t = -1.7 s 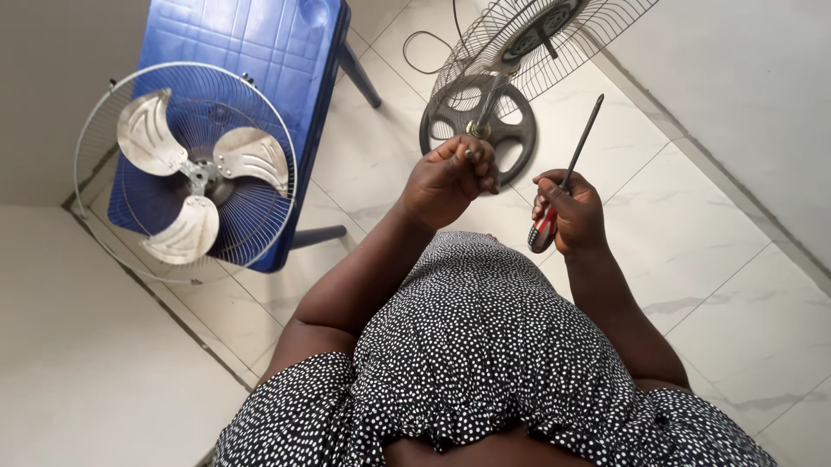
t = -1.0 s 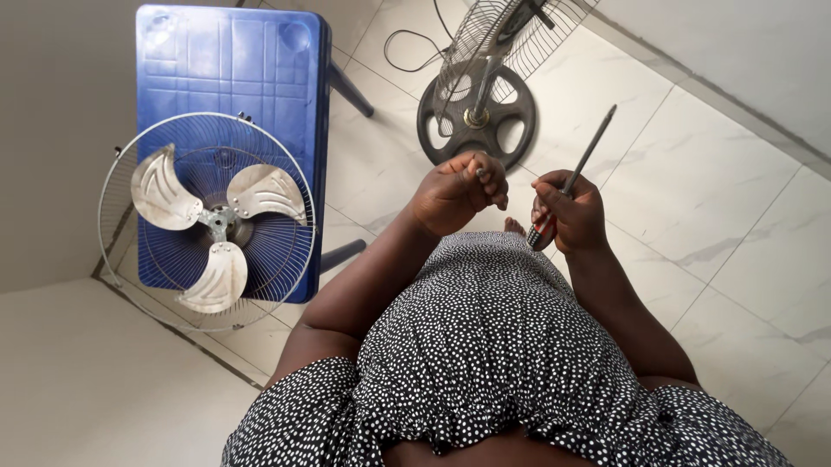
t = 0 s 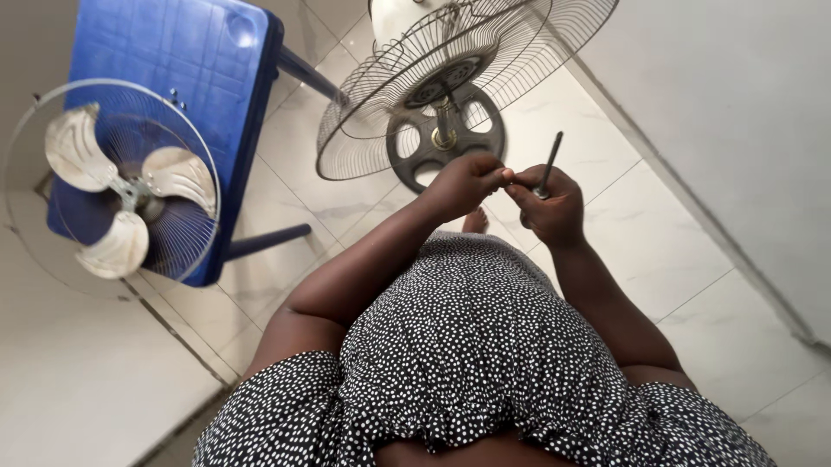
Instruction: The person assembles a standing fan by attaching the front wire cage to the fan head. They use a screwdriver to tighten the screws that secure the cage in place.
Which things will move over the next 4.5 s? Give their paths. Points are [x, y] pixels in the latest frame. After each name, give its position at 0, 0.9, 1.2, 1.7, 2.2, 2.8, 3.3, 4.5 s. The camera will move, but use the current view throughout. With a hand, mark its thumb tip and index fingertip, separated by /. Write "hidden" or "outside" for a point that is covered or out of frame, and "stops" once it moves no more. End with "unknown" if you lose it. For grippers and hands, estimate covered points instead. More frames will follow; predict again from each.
red and black screwdriver: [541, 189] [526, 155] [515, 147] [510, 133] [514, 111] [520, 84] [519, 78] [520, 74]
small metal screw: [510, 178] [499, 145] [495, 134] [489, 117] [484, 101] hidden hidden hidden
left hand: [511, 175]/[505, 184] [497, 142]/[492, 151] [491, 127]/[487, 135] [487, 107]/[483, 122] [479, 113]/[480, 104] [485, 112]/[483, 98] [487, 111]/[487, 99] [489, 110]/[491, 101]
right hand: [510, 188]/[513, 181] [494, 154]/[503, 148] [485, 144]/[493, 141] [482, 126]/[490, 125] [488, 104]/[495, 102] [494, 73]/[501, 78] [492, 68]/[499, 73] [492, 71]/[500, 69]

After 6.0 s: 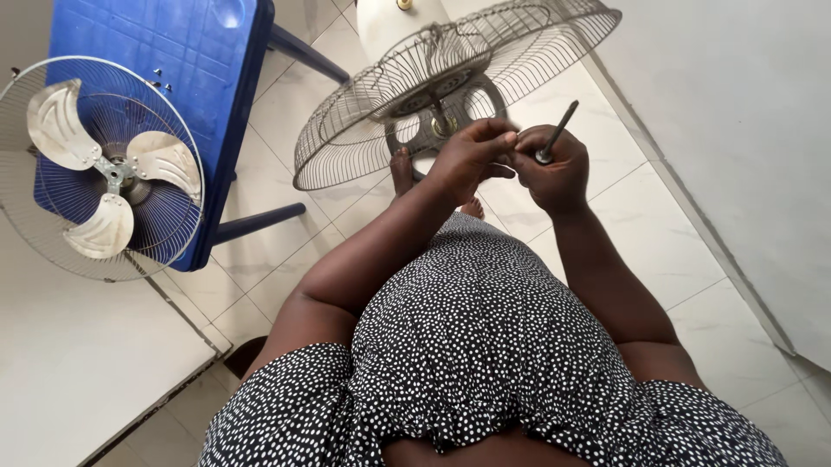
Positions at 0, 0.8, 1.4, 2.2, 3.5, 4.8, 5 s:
red and black screwdriver: [545, 153] [600, 248] [600, 256] [585, 253] [565, 228] [524, 172] [523, 165]
small metal screw: hidden hidden [533, 178] [530, 174] [565, 191] [494, 109] [493, 101]
left hand: [509, 135]/[516, 133] [512, 156]/[527, 168] [522, 164]/[535, 169] [522, 165]/[532, 165] [566, 234]/[577, 224] [513, 148]/[525, 150] [513, 141]/[523, 144]
right hand: [515, 153]/[524, 147] [594, 269]/[593, 217] [595, 275]/[589, 229] [581, 271]/[570, 227] [553, 243]/[552, 208] [534, 227]/[546, 199] [530, 221]/[544, 192]

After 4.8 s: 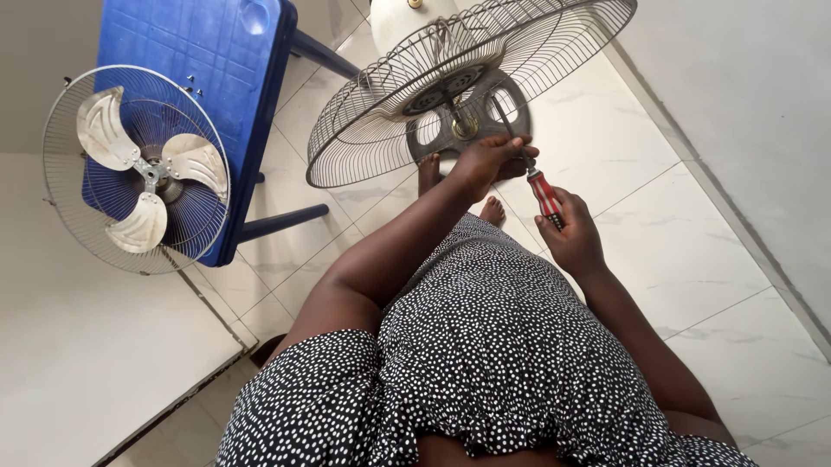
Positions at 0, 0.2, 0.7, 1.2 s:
red and black screwdriver: [527, 163] [526, 157] [526, 151] [524, 146]
small metal screw: [496, 101] [495, 94] [493, 88] [488, 81]
left hand: [517, 140]/[529, 142] [517, 133]/[528, 136] [517, 126]/[527, 129] [514, 121]/[523, 124]
right hand: [538, 219]/[549, 190] [534, 212]/[547, 183] [534, 204]/[547, 175] [531, 200]/[545, 170]

